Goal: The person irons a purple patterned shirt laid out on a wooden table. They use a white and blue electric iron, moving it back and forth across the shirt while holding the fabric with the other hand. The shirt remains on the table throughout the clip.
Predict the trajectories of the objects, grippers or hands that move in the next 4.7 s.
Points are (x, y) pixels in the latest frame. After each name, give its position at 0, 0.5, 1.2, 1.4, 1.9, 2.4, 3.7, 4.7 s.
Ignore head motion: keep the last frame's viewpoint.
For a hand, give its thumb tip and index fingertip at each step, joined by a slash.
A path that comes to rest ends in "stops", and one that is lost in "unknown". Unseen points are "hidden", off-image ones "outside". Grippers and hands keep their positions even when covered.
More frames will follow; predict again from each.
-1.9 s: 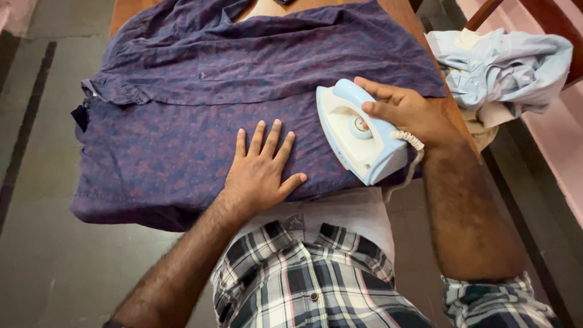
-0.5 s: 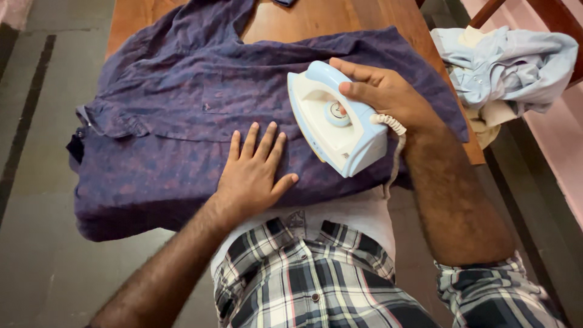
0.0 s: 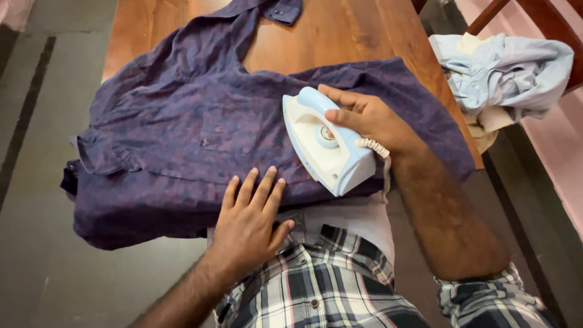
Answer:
white and blue electric iron: (326, 140) (323, 145) (351, 148) (318, 132) (319, 139) (307, 154) (304, 154) (297, 135)
left hand: (291, 223)/(278, 178) (259, 152)/(260, 137) (249, 129)/(229, 98) (253, 128)/(239, 97) (248, 129)/(234, 100) (239, 119)/(228, 97) (244, 116)/(228, 96) (237, 102)/(225, 76)
right hand: (328, 114)/(318, 90) (323, 123)/(314, 95) (353, 128)/(345, 98) (323, 112)/(313, 79) (320, 118)/(308, 91) (309, 137)/(289, 112) (344, 125)/(349, 91) (297, 129)/(273, 89)

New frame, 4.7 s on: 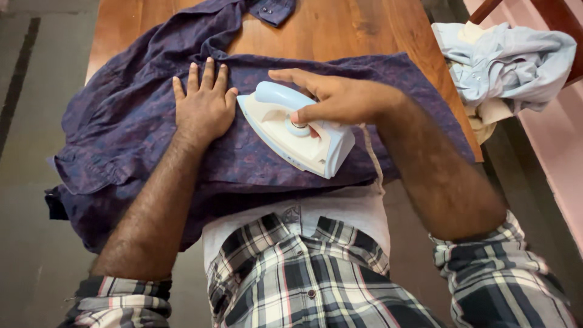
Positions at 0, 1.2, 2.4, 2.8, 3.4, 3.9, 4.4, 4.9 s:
white and blue electric iron: (296, 128) (325, 127) (340, 109) (320, 140) (332, 116) (365, 135) (355, 124) (389, 133)
left hand: (234, 93)/(221, 66) (231, 91)/(219, 64) (243, 92)/(221, 63) (242, 92)/(221, 63) (236, 86)/(214, 56) (237, 87)/(215, 56) (276, 91)/(276, 62) (277, 93)/(273, 63)
right hand: (296, 122)/(271, 80) (325, 121)/(295, 82) (340, 93)/(311, 52) (314, 132)/(280, 92) (329, 107)/(299, 73) (362, 125)/(333, 86) (350, 113)/(320, 76) (387, 122)/(360, 82)

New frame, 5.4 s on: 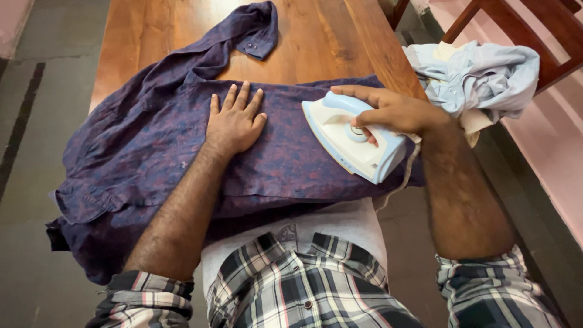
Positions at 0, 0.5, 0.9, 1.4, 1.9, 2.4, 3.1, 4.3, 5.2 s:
white and blue electric iron: (355, 136) (373, 145) (316, 164) (273, 142) (273, 142) (273, 142) (271, 121) (302, 142) (313, 141)
purple patterned shirt: (233, 159) (235, 159) (236, 158) (232, 157) (233, 155) (232, 140) (232, 136) (229, 124) (228, 115)
left hand: (263, 117)/(259, 90) (264, 117)/(258, 88) (231, 91)/(241, 85) (201, 85)/(219, 84) (232, 126)/(225, 101) (227, 102)/(227, 92) (225, 96)/(228, 86) (229, 81)/(221, 66) (293, 95)/(278, 65)
right hand: (356, 126)/(332, 92) (373, 135)/(349, 101) (314, 151)/(280, 116) (292, 93)/(286, 78) (297, 125)/(304, 93) (295, 106)/(302, 76) (276, 120)/(269, 84) (329, 148)/(308, 118) (350, 149)/(325, 120)

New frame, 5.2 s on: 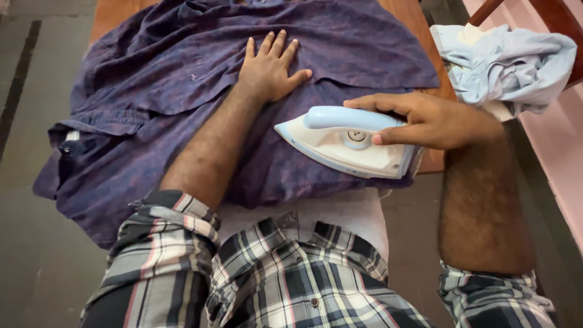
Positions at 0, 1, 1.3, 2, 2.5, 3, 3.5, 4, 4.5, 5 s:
white and blue electric iron: (349, 140) (355, 140) (353, 138) (354, 138) (367, 124) (341, 121) (340, 133) (344, 113) (344, 113) (338, 116)
purple patterned shirt: (237, 93) (245, 94) (240, 96) (239, 100) (239, 110) (232, 116) (242, 108) (239, 99) (242, 93) (235, 101)
left hand: (309, 74)/(294, 39) (213, 74)/(195, 53) (178, 104)/(161, 78) (208, 101)/(194, 70) (354, 222)/(363, 180) (311, 204)/(311, 207) (230, 100)/(205, 67) (225, 99)/(201, 65) (227, 96)/(200, 62) (304, 200)/(293, 152)
right hand: (373, 141)/(346, 107) (373, 140)/(347, 108) (371, 135)/(345, 103) (378, 139)/(352, 107) (391, 120)/(370, 79) (364, 116)/(337, 80) (360, 128)/(334, 94) (369, 74)/(373, 55) (359, 75)/(371, 45) (343, 108)/(332, 70)

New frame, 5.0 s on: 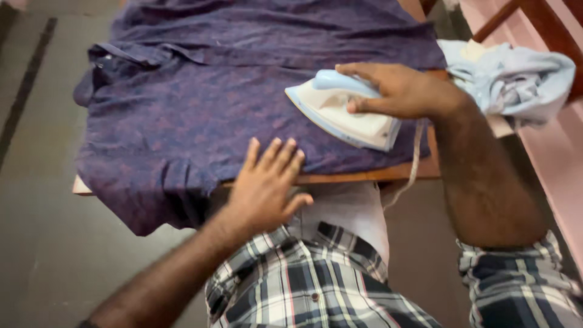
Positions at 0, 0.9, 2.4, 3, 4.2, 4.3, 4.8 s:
white and blue electric iron: (348, 110) (293, 125) (305, 127) (343, 136) (361, 121) (372, 122) (418, 125)
left hand: (309, 193)/(301, 144) (190, 94)/(197, 94) (200, 84)/(166, 54) stops
right hand: (353, 103)/(344, 66) (279, 118)/(257, 82) (299, 112)/(278, 82) (347, 117)/(324, 88) (364, 101)/(349, 74) (376, 100)/(361, 74) (427, 101)/(422, 78)

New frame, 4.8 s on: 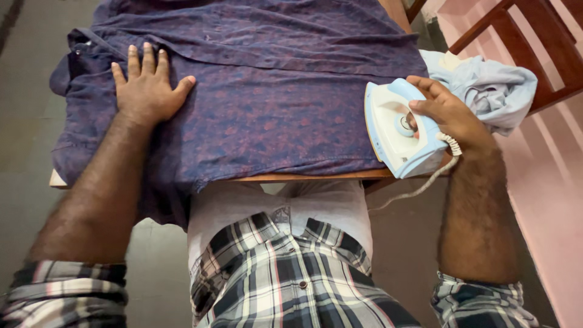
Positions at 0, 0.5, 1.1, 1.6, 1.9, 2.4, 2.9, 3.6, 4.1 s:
white and blue electric iron: (404, 127) (331, 93) (215, 113) (255, 122) (243, 106) (280, 122) (272, 102) (298, 120) (308, 121)
left hand: (194, 81)/(161, 49) (172, 80)/(139, 51) (162, 77)/(143, 52) (160, 77)/(142, 51) (170, 74)/(143, 50) (183, 84)/(142, 49) (182, 83)/(140, 48) (232, 109)/(218, 80) (230, 111)/(217, 82)
right hand: (412, 105)/(407, 84) (350, 63)/(339, 33) (200, 86)/(187, 56) (244, 95)/(231, 72) (230, 75)/(214, 54) (275, 94)/(259, 71) (266, 72)/(251, 53) (297, 90)/(282, 69) (307, 92)/(293, 69)

